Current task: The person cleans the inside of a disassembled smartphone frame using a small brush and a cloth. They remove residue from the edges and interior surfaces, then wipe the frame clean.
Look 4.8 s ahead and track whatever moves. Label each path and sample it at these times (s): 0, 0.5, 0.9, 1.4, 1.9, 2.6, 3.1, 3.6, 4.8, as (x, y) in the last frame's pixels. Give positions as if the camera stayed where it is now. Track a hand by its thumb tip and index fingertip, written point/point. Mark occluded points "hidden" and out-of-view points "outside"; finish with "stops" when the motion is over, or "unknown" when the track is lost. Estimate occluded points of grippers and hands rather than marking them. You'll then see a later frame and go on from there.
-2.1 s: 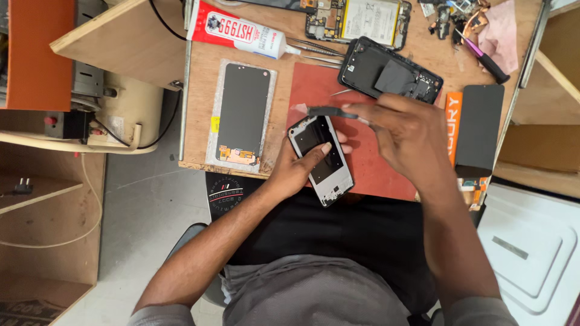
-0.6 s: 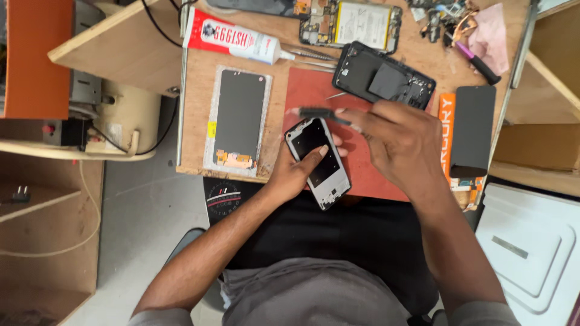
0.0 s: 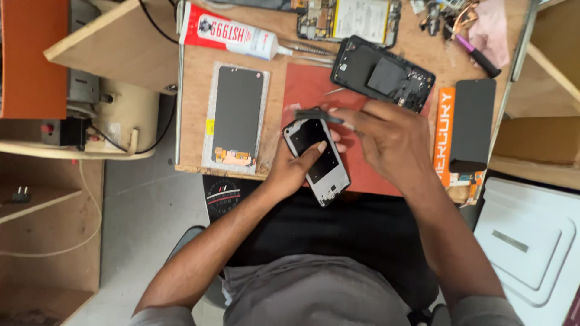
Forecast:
black and silver smartphone frame: (317, 160) (316, 162) (318, 157) (316, 160) (319, 159) (316, 148) (321, 158) (434, 265) (427, 253)
small black brush: (332, 118) (334, 120) (329, 131) (443, 119) (462, 88) (472, 76) stops
thin metal scalpel blade: hidden hidden hidden hidden hidden (183, 145) (357, 161) (553, 280) (453, 266)
left hand: (324, 144)/(331, 128) (323, 145)/(328, 128) (325, 143)/(328, 133) (324, 148)/(326, 111) (328, 149)/(330, 107) (324, 144)/(322, 115) (327, 150)/(318, 104) (471, 274)/(471, 166) (450, 267)/(461, 188)
right hand: (361, 125)/(339, 112) (359, 128)/(340, 113) (348, 139)/(336, 124) (448, 123)/(448, 102) (449, 129)/(448, 117) (192, 143)/(194, 133) (359, 164)/(365, 159) (544, 277)/(540, 254) (441, 250)/(472, 259)

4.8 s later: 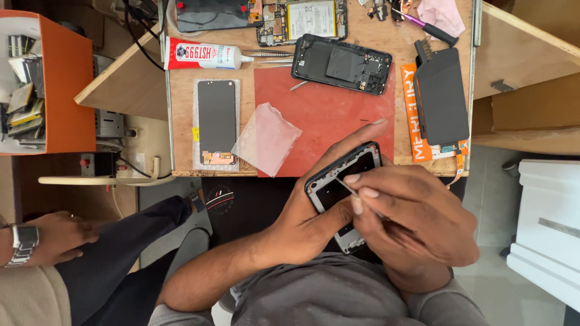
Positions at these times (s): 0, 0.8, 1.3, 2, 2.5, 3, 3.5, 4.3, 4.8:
black and silver smartphone frame: (349, 195) (349, 185) (347, 185) (348, 188) (367, 264) outside outside outside outside
thin metal scalpel blade: (360, 196) (362, 181) (355, 180) (356, 186) (430, 275) outside outside outside outside
left hand: (369, 203)/(371, 132) (366, 184)/(365, 129) (363, 182)/(362, 125) (364, 187)/(363, 127) (393, 265)/(395, 170) outside outside outside outside
right hand: (354, 186)/(367, 182) (352, 170)/(367, 167) (347, 177)/(363, 170) (349, 175)/(365, 173) (427, 265)/(456, 256) outside outside outside outside

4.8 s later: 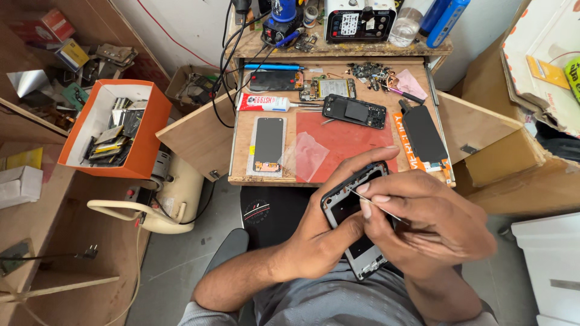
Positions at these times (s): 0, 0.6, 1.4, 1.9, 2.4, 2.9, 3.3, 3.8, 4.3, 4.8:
black and silver smartphone frame: (362, 219) (363, 222) (363, 217) (363, 215) (364, 216) (364, 214) (362, 215) (366, 225) (364, 212) (362, 203)
thin metal scalpel blade: (375, 205) (373, 208) (369, 202) (374, 199) (376, 197) (378, 197) (371, 200) (431, 216) (407, 200) (373, 189)
left hand: (368, 220)/(382, 157) (368, 220)/(383, 159) (373, 214)/(382, 154) (372, 212)/(380, 155) (373, 210)/(382, 152) (374, 209)/(383, 152) (366, 214)/(382, 154) (373, 215)/(391, 154) (376, 202)/(381, 144) (377, 192)/(375, 140)
right hand: (368, 197)/(387, 195) (365, 198)/(384, 198) (362, 192)/(378, 187) (362, 190)/(381, 186) (366, 189)/(383, 185) (369, 189)/(386, 184) (364, 192)/(379, 186) (421, 204)/(441, 197) (400, 193)/(414, 193) (365, 182)/(377, 178)

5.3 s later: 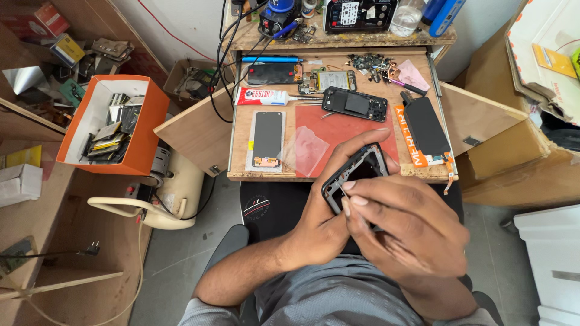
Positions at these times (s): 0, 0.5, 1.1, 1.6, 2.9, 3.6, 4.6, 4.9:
thin metal scalpel blade: (350, 201) (353, 190) (351, 191) (351, 192) (335, 203) (353, 187) stops
left hand: (371, 200)/(374, 140) (369, 205)/(380, 142) (375, 205)/(390, 137) (370, 204)/(387, 143) (375, 203)/(386, 139) (374, 192)/(383, 145) stops
right hand: (345, 201)/(360, 195) (367, 194)/(367, 192) (364, 190)/(365, 188) (361, 198)/(365, 195) (338, 205)/(350, 201) (357, 183)/(370, 176) (356, 178)/(373, 173) (355, 183)/(371, 179)

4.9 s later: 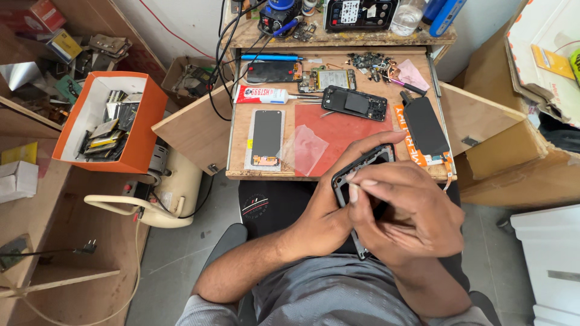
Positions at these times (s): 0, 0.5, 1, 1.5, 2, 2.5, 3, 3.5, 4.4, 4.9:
right hand: (359, 181)/(376, 178) (357, 183)/(378, 178) (355, 186)/(375, 186) (354, 187)/(374, 188) (355, 185)/(375, 185) (365, 186)/(372, 188) (367, 181)/(371, 177) (363, 188)/(377, 189) (368, 175)/(382, 171) (369, 176)/(386, 171)

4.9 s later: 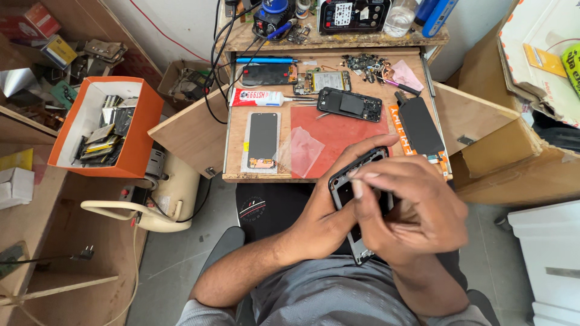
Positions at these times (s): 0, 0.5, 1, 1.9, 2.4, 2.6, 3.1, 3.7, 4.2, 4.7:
black and silver smartphone frame: (363, 204) (362, 205) (361, 204) (361, 200) (363, 202) (364, 209) (366, 236) (361, 203) stops
thin metal scalpel blade: (359, 180) (370, 178) (363, 177) (341, 200) (374, 176) (456, 162) (535, 143) (412, 200) (360, 185) (346, 192)
left hand: (377, 196)/(382, 147) (376, 194)/(382, 145) (377, 195)/(381, 146) (372, 204)/(382, 136) (379, 192)/(378, 140) (375, 197)/(385, 141) (371, 216)/(396, 156) (377, 196)/(374, 140) (381, 200)/(378, 142) (369, 201)/(384, 144)
right hand: (363, 175)/(380, 170) (371, 172)/(386, 166) (363, 176)/(377, 172) (345, 198)/(360, 195) (385, 175)/(401, 176) (463, 163)/(481, 173) (542, 136)/(540, 143) (397, 189)/(413, 186) (361, 182)/(374, 175) (355, 195)/(364, 184)

